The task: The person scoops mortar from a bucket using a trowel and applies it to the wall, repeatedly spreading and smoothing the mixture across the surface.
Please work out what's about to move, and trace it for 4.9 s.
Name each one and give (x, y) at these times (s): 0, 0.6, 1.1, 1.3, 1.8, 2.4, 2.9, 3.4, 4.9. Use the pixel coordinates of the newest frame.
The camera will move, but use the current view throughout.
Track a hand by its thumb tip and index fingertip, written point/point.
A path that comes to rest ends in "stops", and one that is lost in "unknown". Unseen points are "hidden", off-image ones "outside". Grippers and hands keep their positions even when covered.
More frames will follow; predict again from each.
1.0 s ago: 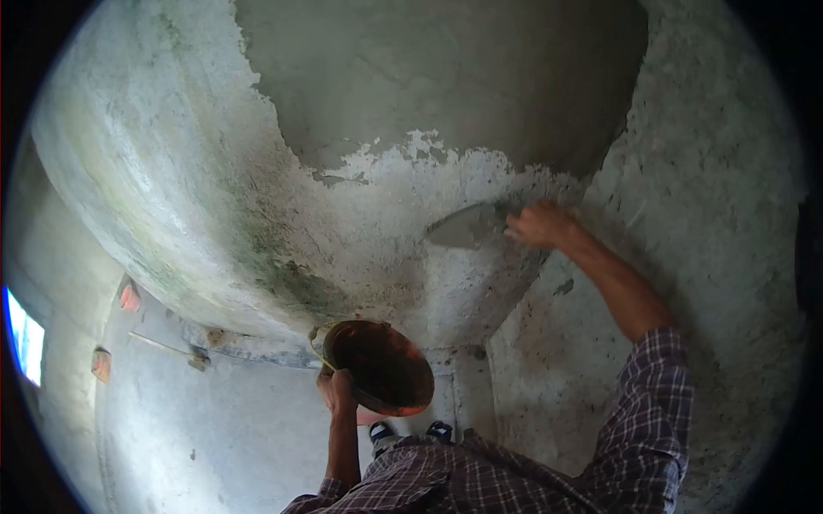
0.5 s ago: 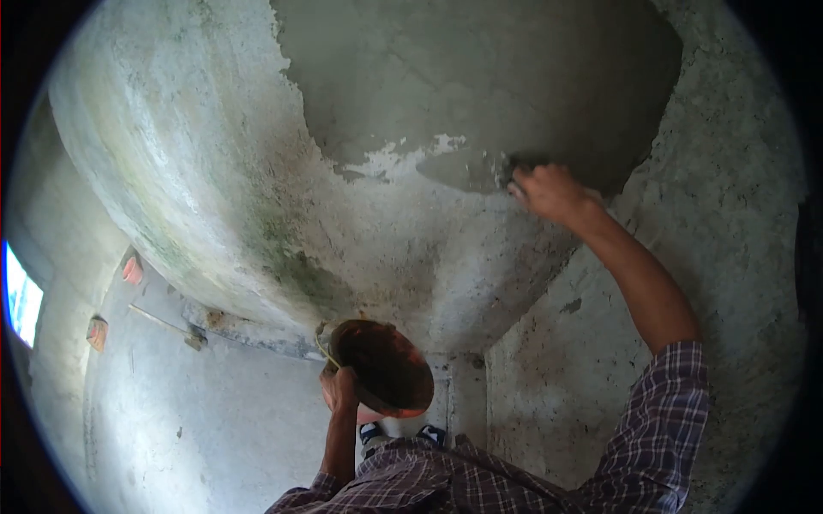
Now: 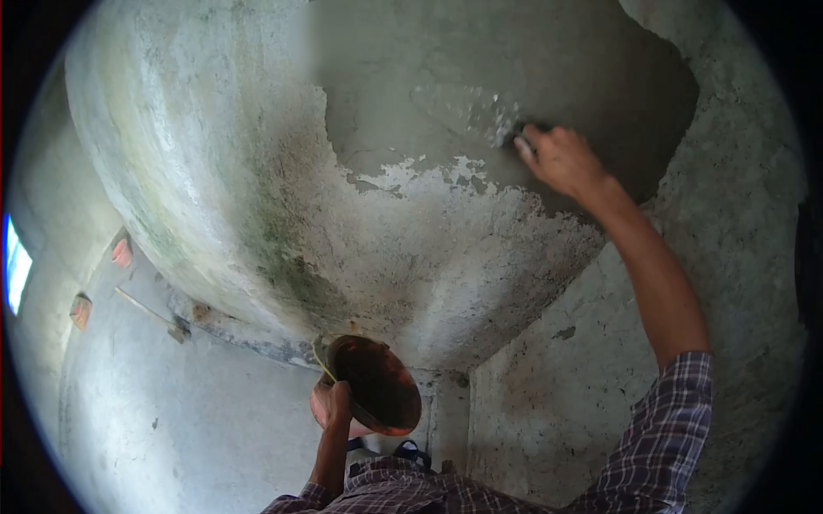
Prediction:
metal trowel with wooden handle: (481, 117) (513, 97) (536, 171) (534, 171) (544, 157) (545, 148) (501, 213) (488, 257) (428, 16)
orange mortar bucket: (372, 385) (362, 391) (345, 385) (349, 385) (367, 389) (375, 399) (379, 401) (376, 402) (314, 383)
left hand: (342, 388)/(338, 374) (331, 393)/(328, 378) (313, 386)/(312, 371) (319, 385)/(317, 370) (334, 388)/(335, 374) (343, 398)/(344, 386) (345, 404)/(346, 391) (344, 403)/(342, 386) (285, 382)/(284, 365)
right hand: (521, 146)/(534, 145) (554, 132)/(568, 136) (570, 214)/(579, 211) (567, 203)/(574, 202) (574, 200)/(578, 196) (576, 192)/(582, 196) (541, 245)/(544, 242) (524, 272)/(532, 270) (440, 62)/(452, 87)

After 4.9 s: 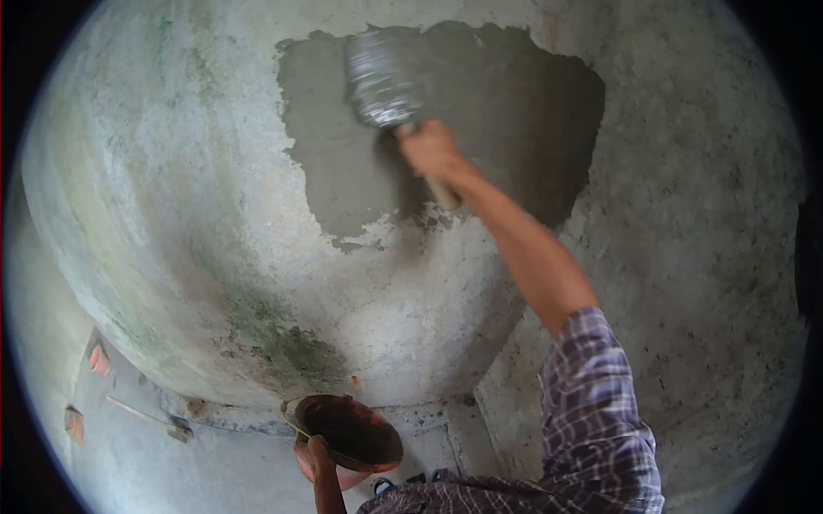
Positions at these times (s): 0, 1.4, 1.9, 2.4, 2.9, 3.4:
metal trowel with wooden handle: (385, 90) (546, 72) (579, 108) (538, 101) (396, 175) (519, 331)
orange mortar bucket: (348, 436) (363, 428) (376, 426) (391, 423) (397, 429) (390, 423)
left hand: (323, 442)/(314, 429) (329, 436)/(324, 432) (341, 439)/(333, 430) (358, 435)/(351, 426) (365, 434)/(354, 429) (358, 427)/(353, 412)
right hand: (402, 130)/(412, 148) (533, 97)/(526, 111) (564, 130)/(556, 145) (543, 141)/(536, 152) (425, 204)/(429, 209) (512, 370)/(516, 362)

